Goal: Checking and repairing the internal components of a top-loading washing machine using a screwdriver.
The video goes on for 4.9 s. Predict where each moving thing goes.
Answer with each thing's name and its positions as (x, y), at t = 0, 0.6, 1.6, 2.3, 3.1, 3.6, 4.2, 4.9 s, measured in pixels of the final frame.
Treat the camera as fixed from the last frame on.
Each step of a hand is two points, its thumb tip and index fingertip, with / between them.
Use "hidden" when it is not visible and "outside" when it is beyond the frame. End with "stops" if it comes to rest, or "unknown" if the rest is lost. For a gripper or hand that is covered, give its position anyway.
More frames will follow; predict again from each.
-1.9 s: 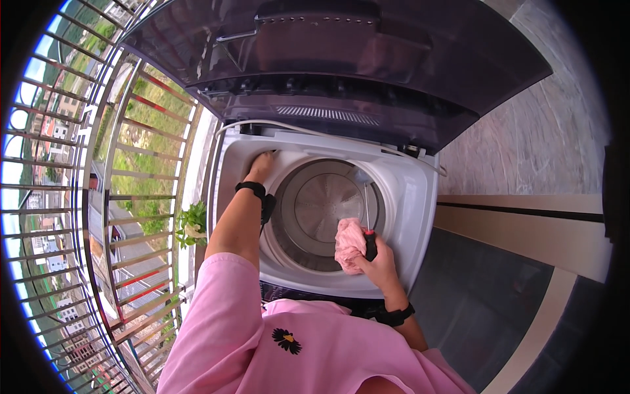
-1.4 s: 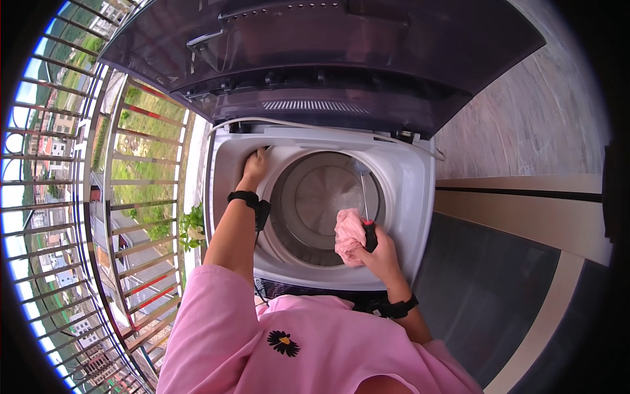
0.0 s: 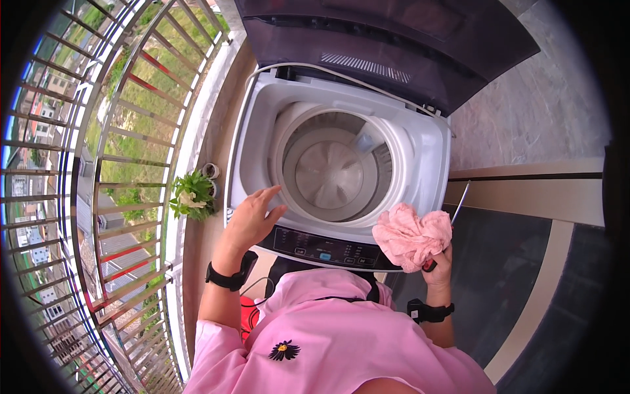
pink cloth: (411, 236) (401, 248) (395, 269) (396, 272) (397, 272) (398, 258) (413, 231) (339, 223)
red and black screwdriver: (454, 219) (446, 246) (450, 276) (454, 275) (450, 269) (448, 265) (445, 240) (367, 198)
small round white cap: (328, 170) (328, 170) hidden hidden (318, 173) (330, 170) (378, 157) (329, 211)
left hand: (282, 208)/(277, 188) (346, 163)/(343, 155) (324, 174)/(327, 170) (323, 176)/(329, 171) (316, 169)/(318, 171) (326, 166)/(328, 167) (368, 150)/(378, 151) (330, 225)/(333, 213)
right hand: (429, 253)/(433, 224) (417, 266)/(427, 247) (401, 271)/(414, 265) (398, 266)/(409, 261) (399, 263)/(408, 256) (406, 262)/(415, 254) (419, 246)/(431, 225) (339, 221)/(355, 204)

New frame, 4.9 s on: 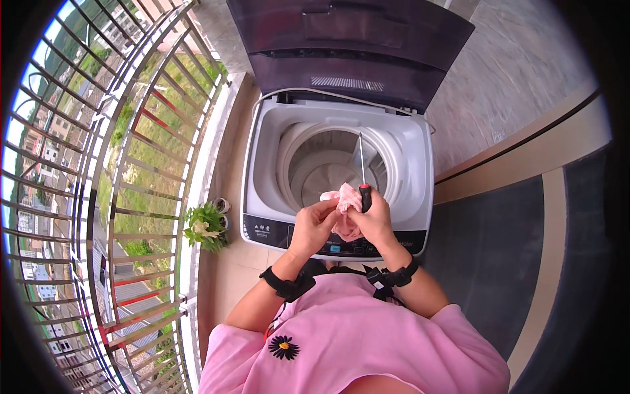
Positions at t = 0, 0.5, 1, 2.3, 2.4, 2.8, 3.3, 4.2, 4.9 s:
pink cloth: (345, 211) (351, 208) (308, 196) (265, 222) (266, 226) (279, 223) (259, 230) (286, 232) hidden
red and black screwdriver: (364, 185) (391, 182) (338, 183) (282, 227) (287, 231) (291, 190) (280, 206) (302, 223) hidden
small round white cap: (334, 200) (336, 195) hidden (299, 202) (298, 201) (285, 190) (273, 198) (259, 207) (259, 207)
left hand: (337, 213)/(338, 204) (319, 197)/(323, 192) (296, 208)/(298, 198) (255, 222)/(257, 221) (253, 220)/(256, 219) (238, 209)/(248, 201) (244, 206)/(261, 206) (222, 228)/(225, 229) (262, 213)/(261, 210)
right hand: (343, 208)/(355, 193) (367, 203)/(365, 188) (306, 199)/(315, 191) (267, 265)/(267, 221) (269, 261)/(274, 219) (276, 208)/(288, 207) (262, 220)/(274, 221) (292, 222)/(296, 230) unknown

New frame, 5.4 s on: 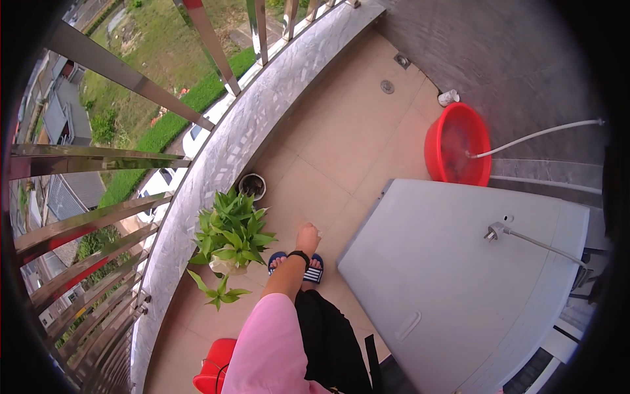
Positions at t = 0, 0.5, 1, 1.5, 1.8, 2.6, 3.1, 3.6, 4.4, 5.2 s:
red and black screwdriver: hidden (495, 386) hidden outside outside hidden outside hidden outside outside
small round white cap: (318, 233) (360, 325) outside hidden hidden outside outside outside outside outside
left hand: (318, 238)/(314, 236) (360, 331)/(361, 318) outside/(491, 392) outside outside outside outside outside outside outside
right hand: outside (486, 385)/(488, 387) outside outside outside unknown

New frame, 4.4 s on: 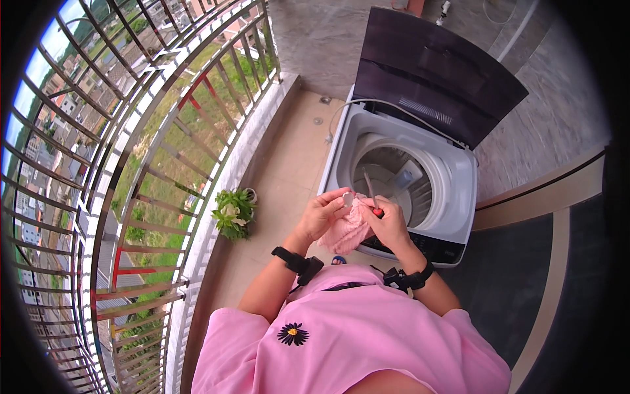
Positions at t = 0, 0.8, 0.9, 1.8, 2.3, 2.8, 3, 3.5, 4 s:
red and black screwdriver: (377, 209) (370, 203) (371, 203) (371, 205) (364, 206) (364, 207) (364, 209) (358, 207) (354, 210)
small round white cap: (348, 199) (354, 204) (354, 204) (350, 207) stops
left hand: (340, 200)/(348, 191) (351, 210)/(354, 201) (351, 211)/(354, 201) (342, 207)/(349, 200) (339, 204)/(351, 205) (339, 204)/(349, 203) (338, 205)/(349, 205) (337, 201)/(347, 201) (339, 201)/(349, 205)
right hand: (362, 210)/(361, 203) (358, 206)/(361, 200) (362, 205)/(369, 204) (358, 208)/(362, 202) (354, 206)/(356, 201) (351, 210)/(349, 206) (356, 211)/(359, 211) (348, 208)/(348, 207) (353, 211)/(350, 204)

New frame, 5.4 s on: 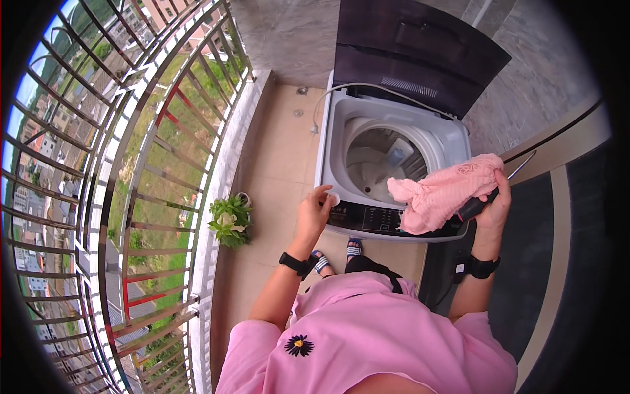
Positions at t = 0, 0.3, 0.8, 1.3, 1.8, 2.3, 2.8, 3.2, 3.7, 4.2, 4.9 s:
pink cloth: (443, 194) (485, 161) (411, 158) (397, 180) (379, 203) (374, 192) stops
red and black screwdriver: (489, 195) (514, 169) (439, 141) (394, 170) (388, 180) (392, 198) (452, 166) (524, 225) (548, 258) (387, 144) (382, 199)
small round white cap: (333, 199) (331, 195) (327, 188) stops
left hand: (329, 198)/(329, 191) (329, 189)/(329, 183) (326, 194)/(325, 184) (328, 205)/(327, 193) (357, 211)/(361, 194) (364, 207)/(363, 194) (367, 205)/(366, 193) (368, 205)/(369, 196) (368, 207)/(370, 198) (364, 202)/(366, 193) (361, 204)/(363, 195)
right hand: (497, 172)/(487, 161) (524, 150)/(518, 143) (433, 145)/(428, 143) (396, 179)/(399, 179) (395, 189)/(395, 188) (395, 203)/(397, 202) (463, 174)/(451, 168) (530, 239)/(522, 228) (555, 276)/(546, 256) (394, 143)/(390, 146) (386, 200)/(387, 200)

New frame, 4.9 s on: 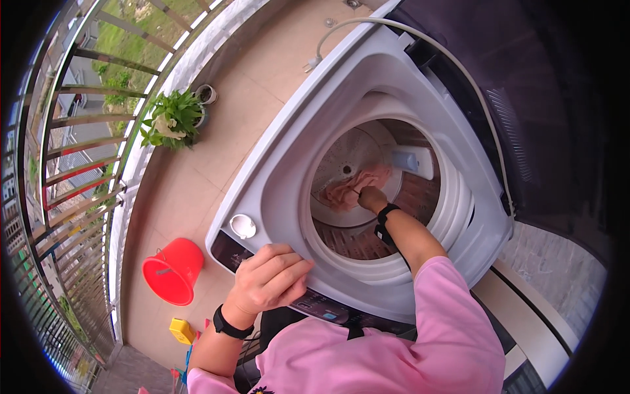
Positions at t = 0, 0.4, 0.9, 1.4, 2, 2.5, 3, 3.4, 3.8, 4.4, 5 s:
red and black screwdriver: (357, 194) (362, 178) (358, 177) (351, 185) (355, 173) (361, 190) (356, 187) (352, 182) stops
right hand: (361, 200)/(362, 198) (361, 187)/(361, 182) (362, 184)/(364, 178) (349, 188)/(349, 190) (355, 185)/(358, 182) (362, 200)/(362, 197) (354, 190)/(355, 188) (352, 187)/(351, 185) (352, 184)/(353, 183) (355, 190)/(354, 187) (353, 189)/(352, 183)

